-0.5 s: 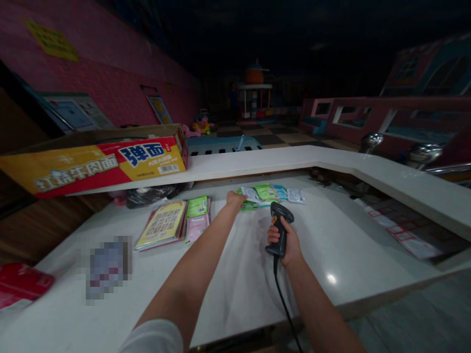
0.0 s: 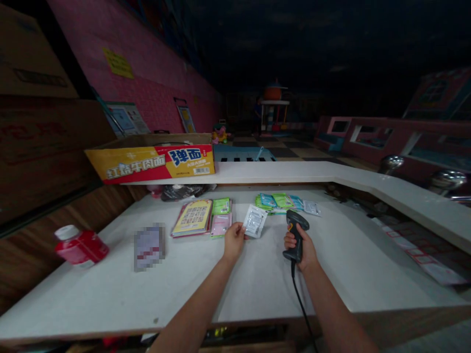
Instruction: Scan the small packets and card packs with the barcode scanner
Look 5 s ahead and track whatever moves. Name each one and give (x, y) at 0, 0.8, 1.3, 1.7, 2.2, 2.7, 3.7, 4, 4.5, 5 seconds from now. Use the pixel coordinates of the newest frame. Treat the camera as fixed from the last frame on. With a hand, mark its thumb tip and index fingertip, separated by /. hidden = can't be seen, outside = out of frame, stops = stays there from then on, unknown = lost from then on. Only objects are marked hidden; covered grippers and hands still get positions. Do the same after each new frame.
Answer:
black barcode scanner: (296, 233) (302, 267) (299, 255) (296, 234) (296, 234) stops
small silver-white packet: (255, 221) (259, 229) (259, 229) (257, 229) (224, 221) stops
left hand: (248, 227)/(247, 229) (247, 228)/(250, 227) (249, 228)/(250, 229) (247, 227)/(249, 228) (218, 223)/(218, 227) (226, 244)/(219, 230) (219, 239)/(225, 226) (232, 240)/(236, 232) (258, 204)/(259, 203) (266, 202)/(260, 200)
right hand: (295, 224)/(291, 228) (289, 270)/(299, 276) (288, 248)/(288, 252) (298, 226)/(292, 228) (298, 227)/(293, 228) (298, 227)/(294, 227) (297, 227)/(293, 227) (297, 226)/(293, 227) stops

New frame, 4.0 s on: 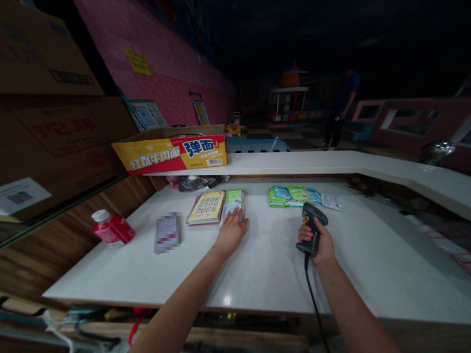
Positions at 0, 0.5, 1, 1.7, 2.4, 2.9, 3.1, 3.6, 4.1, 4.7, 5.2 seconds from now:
black barcode scanner: (312, 227) (312, 224) (311, 224) (305, 233) (312, 260) (306, 223) (309, 225) (307, 225) (308, 224) (307, 223) (307, 220)
small blue packet: (281, 193) (281, 193) (279, 192) (261, 213) (261, 212) (262, 214) (261, 213) (235, 194) (237, 196) (232, 196) (232, 196)
left hand: (244, 230)/(248, 222) (270, 195)/(272, 195) (279, 193)/(272, 191) (260, 222)/(258, 222) (261, 222)/(258, 222) (260, 221)/(257, 224) (259, 219)/(256, 222) (234, 195)/(233, 198) (232, 198)/(231, 195) (248, 200)/(248, 200) (276, 195)/(268, 190)
right hand: (313, 219)/(308, 220) (312, 216)/(307, 218) (312, 216)/(308, 218) (299, 221)/(295, 227) (299, 254)/(303, 262) (306, 213)/(302, 217) (309, 217)/(305, 220) (307, 216)/(303, 218) (306, 216)/(303, 217) (307, 214)/(303, 217) (306, 212)/(302, 214)

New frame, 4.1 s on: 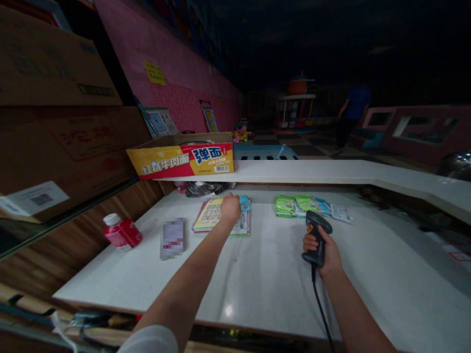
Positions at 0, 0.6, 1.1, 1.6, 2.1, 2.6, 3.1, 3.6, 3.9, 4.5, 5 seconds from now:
black barcode scanner: (317, 236) (316, 235) (316, 232) (316, 233) (312, 241) (327, 278) (316, 240) (319, 239) (319, 237) stops
small green packet: (284, 203) (284, 203) (286, 201) (273, 218) (268, 220) (269, 218) (269, 220) (265, 218) (239, 199) stops
left hand: (238, 205)/(238, 202) (254, 208)/(255, 207) (283, 203)/(275, 197) (273, 223)/(267, 225) (264, 229)/(262, 229) (265, 230)/(263, 229) (265, 231)/(264, 230) (264, 228)/(261, 226) (238, 204)/(235, 202) (245, 212)/(246, 206) (270, 210)/(271, 208)
right hand: (315, 228)/(312, 228) (316, 226)/(312, 228) (315, 223)/(311, 226) (315, 224)/(311, 227) (303, 231)/(301, 236) (312, 271)/(317, 280) (312, 228)/(307, 234) (319, 230)/(315, 231) (318, 229)/(315, 230) (318, 228)/(314, 229) (318, 224)/(314, 227)

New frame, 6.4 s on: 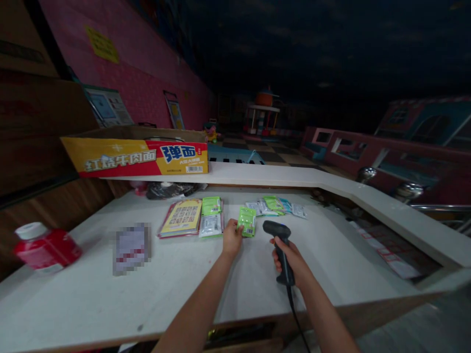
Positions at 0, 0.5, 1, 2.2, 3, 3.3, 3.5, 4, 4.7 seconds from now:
black barcode scanner: (281, 248) (285, 262) (286, 234) (288, 234) (296, 232) (296, 231) (296, 232) (296, 232) (289, 235)
small green packet: (247, 221) (247, 222) (246, 223) (211, 223) stops
small green packet: (272, 204) (272, 204) (272, 204) (272, 204) (272, 204) (272, 204) (272, 203) (272, 203) (252, 220)
left hand: (241, 227)/(240, 227) (242, 227)/(241, 227) (242, 227)/(241, 228) (218, 238)/(218, 229) (266, 205)/(266, 204) (274, 204)/(261, 196) (268, 207)/(260, 200) (269, 207)/(264, 204) (250, 227)/(247, 224)
right hand: (274, 236)/(272, 242) (277, 250)/(276, 258) (287, 224)/(284, 228) (288, 226)/(285, 228) (300, 223)/(293, 225) (300, 222)/(292, 225) (300, 222)/(293, 225) (299, 223)/(292, 225) (288, 222)/(285, 230)

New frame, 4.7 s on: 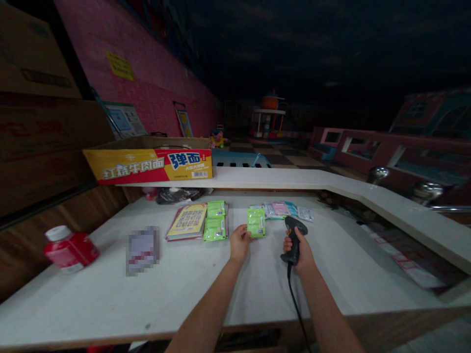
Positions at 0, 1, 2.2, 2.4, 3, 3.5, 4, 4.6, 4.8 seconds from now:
black barcode scanner: (294, 238) (298, 240) (301, 241) (302, 240) (302, 238) (302, 236) (303, 237) (291, 247) (290, 252)
small green packet: (256, 224) (256, 224) (195, 213) stops
small pink packet: (280, 209) (280, 209) (280, 209) (280, 209) (280, 209) (281, 206) (259, 218) (250, 222) (251, 221)
left hand: (254, 231)/(251, 227) (253, 233)/(252, 230) (196, 217)/(196, 213) (202, 220)/(200, 217) (252, 214)/(255, 211) (277, 211)/(279, 212) (256, 225)/(256, 226) (249, 231)/(248, 227) (249, 231)/(248, 228)
right hand: (292, 225)/(289, 234) (299, 228)/(295, 235) (301, 234)/(298, 235) (301, 233)/(298, 234) (303, 229)/(299, 231) (303, 227)/(298, 230) (304, 228)/(300, 231) (285, 235)/(281, 242) (282, 239)/(280, 247)

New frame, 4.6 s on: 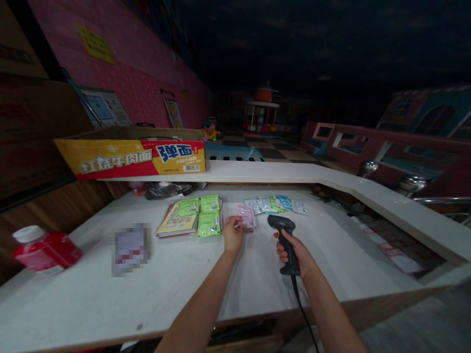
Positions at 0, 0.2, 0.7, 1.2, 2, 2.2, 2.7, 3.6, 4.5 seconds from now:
black barcode scanner: (286, 240) (285, 245) (288, 237) (291, 234) (291, 233) (291, 232) (290, 230) (287, 233) (289, 247)
small pink packet: (245, 217) (246, 215) (245, 217) (246, 218) (211, 203) (206, 204) stops
small silver-white packet: (252, 205) (252, 205) (252, 205) (252, 205) (252, 205) (252, 205) (252, 204) (248, 225) (247, 224)
left hand: (244, 225)/(242, 221) (244, 225)/(243, 223) (244, 227)/(244, 224) (243, 228)/(245, 225) (206, 203)/(208, 200) (225, 203)/(227, 201) (257, 213)/(246, 205) (241, 227)/(242, 226) (240, 226)/(240, 226)
right hand: (280, 229)/(276, 235) (278, 233)/(275, 241) (284, 225)/(280, 233) (292, 226)/(289, 227) (292, 224)/(288, 226) (292, 223)/(288, 226) (292, 221)/(287, 224) (286, 223)/(282, 228) (280, 239)/(280, 245)

